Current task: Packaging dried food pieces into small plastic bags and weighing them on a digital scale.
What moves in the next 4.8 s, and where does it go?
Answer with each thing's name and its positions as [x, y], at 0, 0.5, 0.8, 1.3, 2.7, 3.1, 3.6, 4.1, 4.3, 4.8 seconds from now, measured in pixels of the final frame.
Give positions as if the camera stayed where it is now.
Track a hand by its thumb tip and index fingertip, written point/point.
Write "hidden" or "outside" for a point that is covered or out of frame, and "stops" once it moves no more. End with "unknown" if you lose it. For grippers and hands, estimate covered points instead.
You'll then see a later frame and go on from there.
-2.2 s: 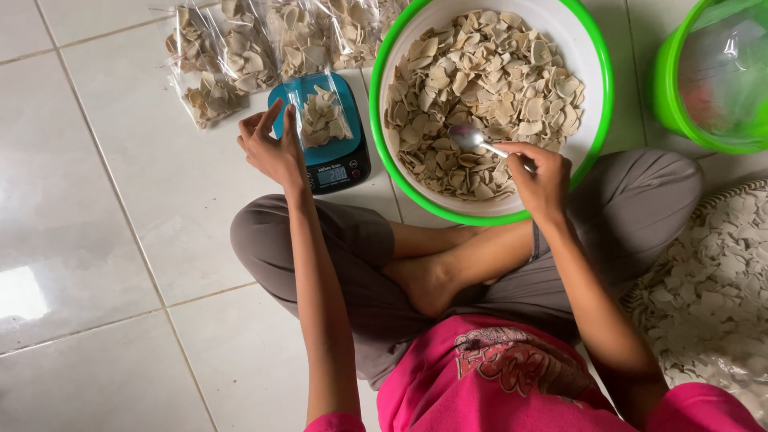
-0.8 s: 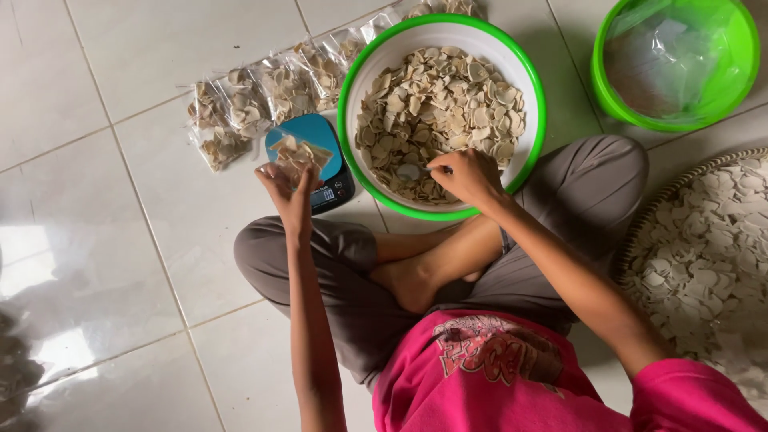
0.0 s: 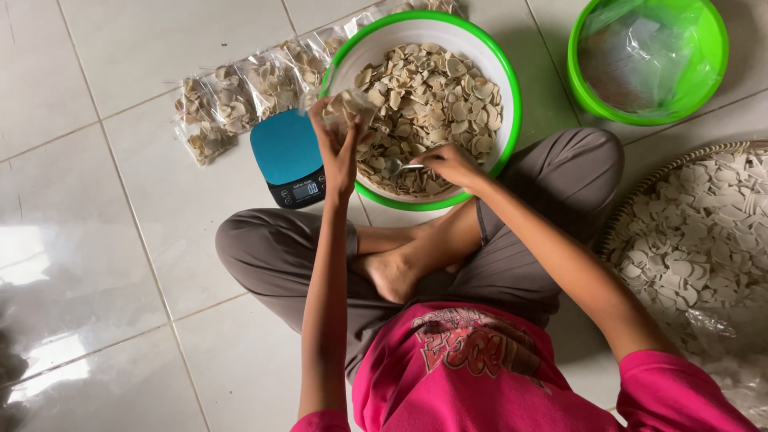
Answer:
metal spoon: [404, 167] [397, 158] [420, 142] [408, 169] [379, 57] [431, 118] stops
small clear plastic bag: [348, 114] [353, 117] [349, 115] [348, 117] [340, 110] [261, 124] [288, 138] [288, 142] [288, 142] [246, 140]
left hand: [360, 112]/[334, 93] [372, 117]/[340, 96] [377, 116]/[328, 92] [375, 120]/[331, 95] [365, 121]/[331, 97] [281, 127]/[255, 111] [298, 148]/[253, 134] [259, 137]/[257, 135] [262, 138]/[260, 137] [221, 144]/[222, 138]
right hand: [424, 163]/[416, 164] [421, 161]/[412, 159] [450, 142]/[440, 142] [424, 164]/[424, 166] [422, 69]/[401, 59] [458, 136]/[444, 124] stops

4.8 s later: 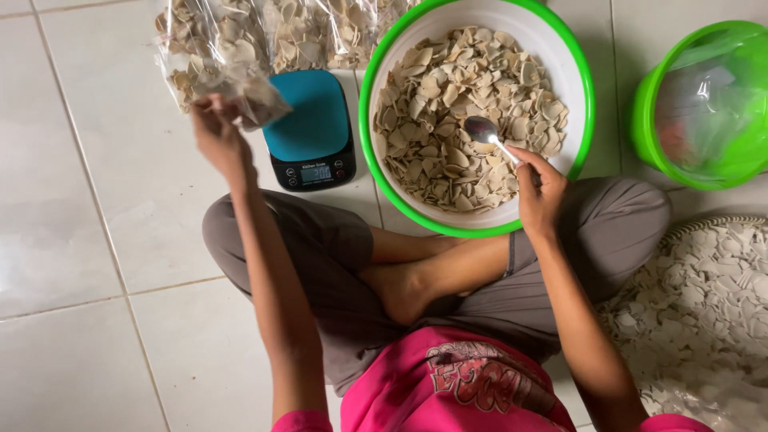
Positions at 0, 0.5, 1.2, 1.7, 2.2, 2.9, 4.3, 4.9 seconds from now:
metal spoon: [492, 138] [500, 131] outside outside [705, 143] [621, 267] [513, 297] [544, 233]
small clear plastic bag: [250, 101] [216, 101] stops
small clear plastic bag: hidden hidden hidden [713, 123] [666, 197] [493, 230] [493, 284] [518, 218]
left hand: [218, 103]/[220, 95] [161, 83]/[150, 71] [242, 141]/[264, 136] [269, 169]/[293, 156] [619, 252]/[588, 177] [513, 246]/[484, 234] [437, 307]/[459, 254] [519, 224]/[494, 219]
right hand: [521, 164]/[506, 147] [529, 158]/[517, 140] [706, 127]/[737, 129] [730, 120]/[735, 122] [682, 198]/[676, 195] [644, 300]/[618, 290] [520, 297]/[511, 286] [542, 241]/[537, 229]

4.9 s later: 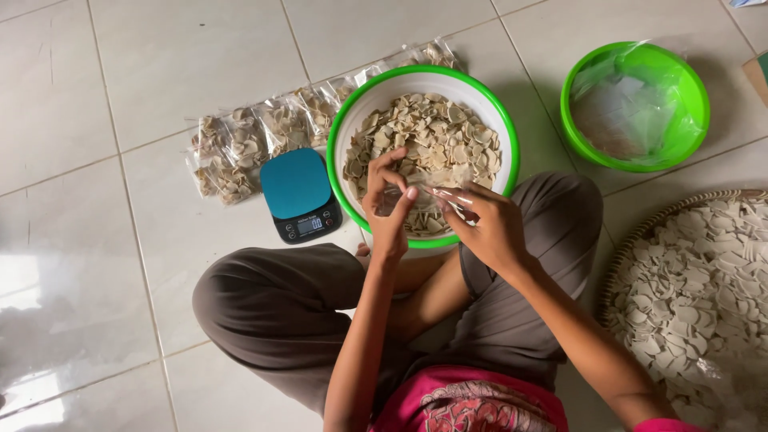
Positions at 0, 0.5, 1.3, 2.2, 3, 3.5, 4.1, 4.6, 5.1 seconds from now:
metal spoon: [442, 196] [430, 181] [414, 179] [413, 205] [437, 194] [451, 165] [443, 172] [450, 146] [411, 158]
small clear plastic bag: [418, 187] [406, 180] [367, 167] [372, 170] [367, 168] [377, 169] [384, 169] [388, 169] [400, 173]
left hand: [415, 188]/[403, 194] [389, 156]/[397, 165] [346, 158]/[354, 162] [351, 165]/[361, 163] [344, 164]/[351, 165] [352, 166]/[367, 163] [361, 165]/[371, 161] [363, 168]/[368, 169] [377, 166]/[370, 178]
right hand: [444, 203]/[435, 193] [456, 198]/[445, 188] [429, 192]/[423, 189] [422, 208]/[430, 218] [443, 191]/[452, 196] [463, 153]/[462, 162] [461, 164]/[452, 165] [467, 140]/[458, 142] [434, 152]/[424, 157]

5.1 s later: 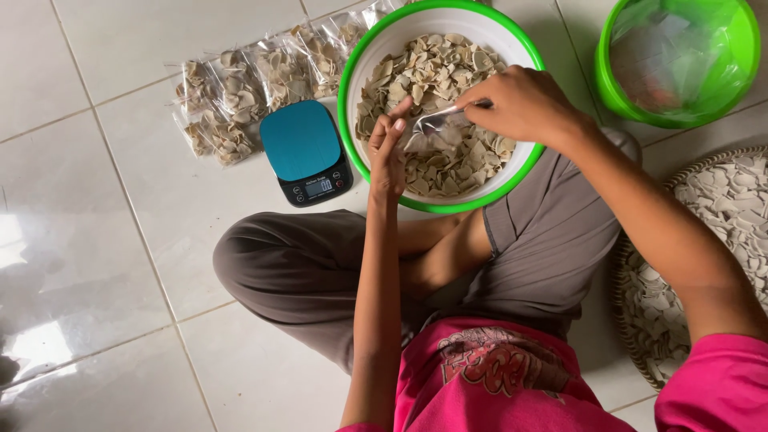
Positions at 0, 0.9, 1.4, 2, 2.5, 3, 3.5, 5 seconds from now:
metal spoon: [442, 114] [427, 125] [457, 145] [455, 171] [444, 182] [469, 149] [415, 93] [453, 130]
small clear plastic bag: [427, 131] [411, 128] [390, 122] [387, 119] [386, 122] [384, 120] [397, 111] [402, 102]
left hand: [401, 123]/[393, 137] [383, 115]/[406, 116] [368, 125]/[381, 126] [366, 122]/[377, 123] [365, 123]/[376, 124] [361, 127]/[372, 126] [372, 122]/[396, 105] [390, 115]/[392, 109]
right hand: [470, 107]/[456, 113] [458, 129]/[439, 128] [473, 151]/[463, 147] [461, 175]/[461, 181] [452, 182]/[443, 186] [491, 144]/[479, 144] [448, 96]/[426, 86] [470, 133]/[464, 131]

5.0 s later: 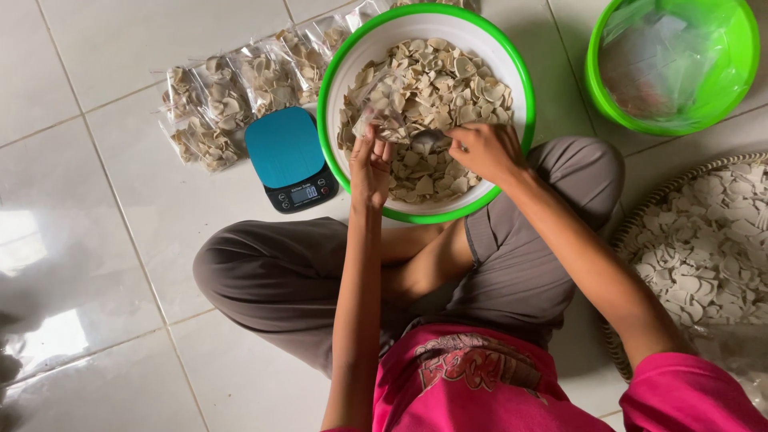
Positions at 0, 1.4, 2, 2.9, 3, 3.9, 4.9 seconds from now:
metal spoon: [438, 139] [429, 173] [438, 63] [445, 100] [437, 110] [434, 121] [443, 130]
small clear plastic bag: [383, 114] [385, 104] [391, 93] [369, 113] [366, 114] [366, 114] [366, 124]
left hand: [371, 127]/[373, 120] [364, 125]/[358, 102] [372, 127]/[371, 102] [368, 123]/[373, 129] [368, 124]/[370, 131] [359, 132]/[360, 137] [362, 141]/[361, 154]
right hand: [456, 143]/[450, 140] [441, 166]/[434, 165] [462, 61]/[444, 55] [476, 113]/[461, 101] [467, 120]/[452, 111] [453, 126]/[446, 124] [458, 133]/[454, 132]

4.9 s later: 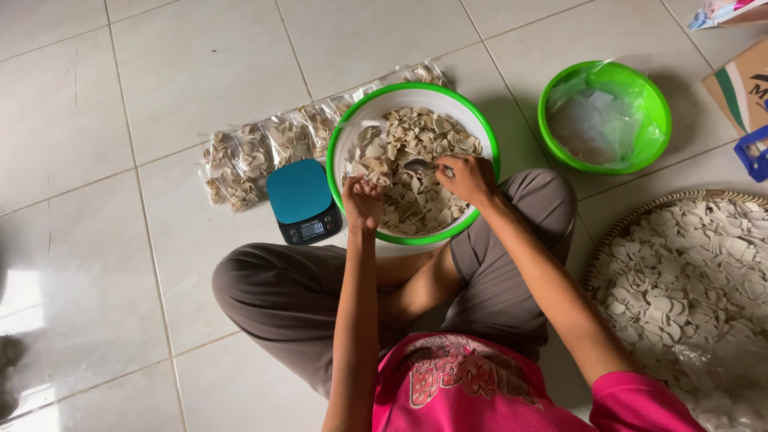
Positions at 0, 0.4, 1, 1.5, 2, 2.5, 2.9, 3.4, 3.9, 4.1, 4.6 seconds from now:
metal spoon: [427, 164] [429, 169] [452, 116] [429, 126] [432, 115] [434, 114] [428, 116] [429, 118] [429, 112] [433, 113] [435, 112]
small clear plastic bag: [366, 158] [367, 153] [402, 165] [408, 159] [414, 153] [410, 154] [412, 155] [414, 147] [410, 146] [412, 146] [410, 153]
left hand: [363, 172]/[362, 182] [364, 164]/[363, 165] [399, 174]/[389, 166] [415, 175]/[397, 162] [415, 170]/[403, 161] [421, 162]/[402, 141] [421, 164]/[410, 149] [416, 154]/[411, 150] [405, 152]/[406, 153] [400, 148]/[398, 138] [409, 154]/[405, 147]
right hand: [439, 166]/[436, 166] [439, 170]/[435, 167] [437, 154]/[450, 156] [427, 172]/[445, 160] [423, 169]/[443, 157] [425, 162]/[446, 154] [422, 162]/[445, 154] [423, 155]/[447, 156] [414, 161]/[438, 156] [418, 163]/[444, 156] [417, 158]/[449, 152]

